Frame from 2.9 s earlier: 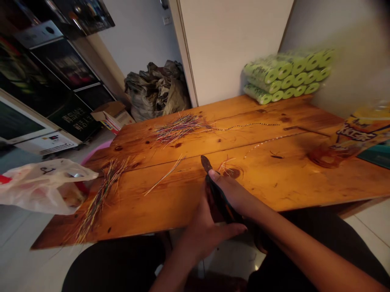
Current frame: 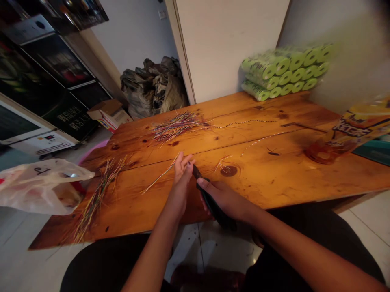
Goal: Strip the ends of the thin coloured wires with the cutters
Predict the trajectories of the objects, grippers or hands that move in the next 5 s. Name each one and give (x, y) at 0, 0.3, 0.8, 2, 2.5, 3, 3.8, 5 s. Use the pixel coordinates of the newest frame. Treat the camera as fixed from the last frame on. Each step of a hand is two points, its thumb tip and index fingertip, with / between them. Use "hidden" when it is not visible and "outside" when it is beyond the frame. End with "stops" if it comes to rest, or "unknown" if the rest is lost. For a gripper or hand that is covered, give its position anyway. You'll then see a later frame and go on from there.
dark green-handled wire cutters: (208, 195) (212, 185) (220, 182) (223, 183) (229, 179) (243, 167) stops
left hand: (189, 163)/(184, 153) (233, 214)/(222, 183) (241, 210)/(230, 185) (205, 162)/(207, 165) (204, 162)/(203, 155) (165, 177)/(166, 175) (162, 171)/(164, 174) (165, 172)/(162, 172)
right hand: (200, 177)/(203, 203) (206, 169)/(207, 192) unknown

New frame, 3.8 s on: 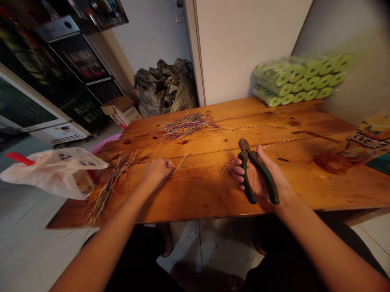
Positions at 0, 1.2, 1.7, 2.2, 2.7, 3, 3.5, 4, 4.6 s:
dark green-handled wire cutters: (253, 168) (253, 169) (251, 169) (245, 173) (236, 178) (228, 180) (225, 185) stops
thin orange wire: hidden hidden hidden (170, 160) (189, 150) (196, 151) (204, 156) (204, 157) (207, 158)
left hand: (171, 167)/(172, 170) (174, 168)/(170, 168) (165, 163)/(160, 163) (172, 158)/(170, 160) (191, 147)/(185, 141) (196, 151)/(191, 149) (204, 158)/(201, 156) stops
right hand: (256, 146)/(241, 163) (255, 146)/(242, 164) (253, 147)/(241, 165) (247, 150)/(234, 171) (237, 157)/(225, 180) (227, 165)/(217, 188) (224, 168)/(218, 194) stops

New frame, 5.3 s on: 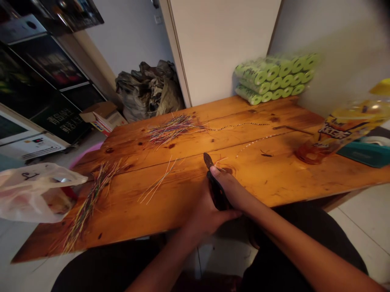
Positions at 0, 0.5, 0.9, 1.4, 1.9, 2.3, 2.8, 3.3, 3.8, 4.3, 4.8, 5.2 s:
dark green-handled wire cutters: (215, 182) (218, 183) (217, 186) (214, 188) (213, 189) (213, 190) (213, 189) (213, 185) (214, 187) (218, 186) (211, 192) (210, 192)
thin orange wire: hidden hidden (184, 160) (182, 158) (190, 159) (194, 160) (195, 159) (190, 159) (185, 160) (179, 161) (191, 163) (193, 164)
left hand: (244, 213)/(224, 172) (194, 166)/(186, 154) (181, 160)/(183, 159) (180, 160)/(180, 157) (189, 162)/(190, 159) (193, 162)/(195, 159) (196, 164)/(196, 158) (243, 215)/(220, 175) (189, 164)/(185, 157) (177, 159)/(175, 159) (192, 164)/(190, 163) (194, 165)/(193, 164)
right hand: (211, 166)/(210, 185) (211, 164)/(210, 185) (209, 166)/(209, 185) (208, 167)/(203, 191) (206, 168)/(205, 194) (207, 169)/(205, 194) (208, 168)/(205, 193) (207, 169)/(206, 186) (207, 168)/(206, 190) (213, 164)/(208, 188) (204, 172)/(202, 197) (203, 172)/(203, 197)

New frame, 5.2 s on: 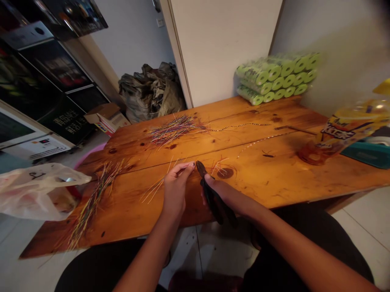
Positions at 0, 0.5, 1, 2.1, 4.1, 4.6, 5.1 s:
dark green-handled wire cutters: (211, 192) (211, 192) (214, 186) (216, 188) (246, 161) (246, 163) (217, 184)
thin pale yellow wire: (159, 183) (159, 183) (159, 183) hidden (158, 181) (162, 171) (169, 154)
left hand: (195, 166)/(193, 164) (195, 173)/(194, 168) (241, 215)/(216, 175) (192, 162)/(197, 167) (168, 169)/(167, 172) unknown
right hand: (204, 172)/(203, 197) (205, 172)/(204, 199) (208, 170)/(209, 193) (209, 167)/(207, 190) (254, 143)/(237, 157) (251, 142)/(236, 159) (215, 162)/(206, 186)

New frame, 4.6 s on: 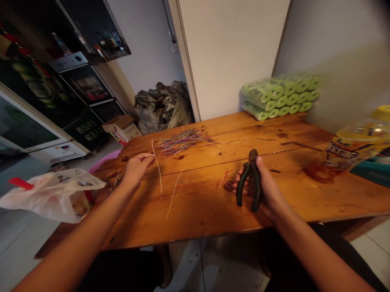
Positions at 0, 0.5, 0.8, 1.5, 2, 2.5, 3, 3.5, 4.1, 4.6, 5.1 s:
dark green-handled wire cutters: (251, 177) (224, 196) (223, 197) (223, 200) (222, 200) (224, 194) (224, 199) (226, 198) (223, 195) (225, 192) (228, 194)
thin pale yellow wire: (173, 180) (181, 165) (186, 170) (187, 174) (190, 172) (194, 169) (192, 175) (191, 174) (191, 172) (193, 170) (196, 168)
right hand: (256, 157)/(242, 172) (222, 175)/(213, 198) (218, 178)/(215, 201) (217, 179)/(214, 203) (217, 180)/(215, 203) (219, 177)/(218, 200) (217, 180)/(217, 203) (218, 177)/(218, 201) (217, 179)/(215, 198) (220, 176)/(220, 197) (222, 175)/(220, 197)

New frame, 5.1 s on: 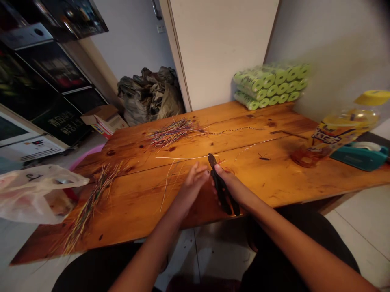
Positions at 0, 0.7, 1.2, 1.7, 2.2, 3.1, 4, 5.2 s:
dark green-handled wire cutters: (221, 183) (220, 183) (220, 185) (230, 177) (223, 183) (218, 189) (215, 192) (219, 184)
thin pale yellow wire: (188, 158) (179, 159) (179, 162) (171, 163) (178, 163) (186, 164) (186, 166) (196, 159)
left hand: (211, 172)/(205, 162) (189, 157)/(188, 158) (189, 160)/(188, 160) (182, 160)/(182, 161) (186, 161)/(186, 160) (197, 163)/(197, 162) (197, 165)/(197, 164) (242, 214)/(216, 174)
right hand: (215, 165)/(213, 187) (215, 163)/(210, 184) (218, 164)/(207, 188) (227, 157)/(220, 177) (221, 163)/(209, 185) (213, 168)/(209, 194) (210, 171)/(209, 197) (212, 171)/(213, 191)

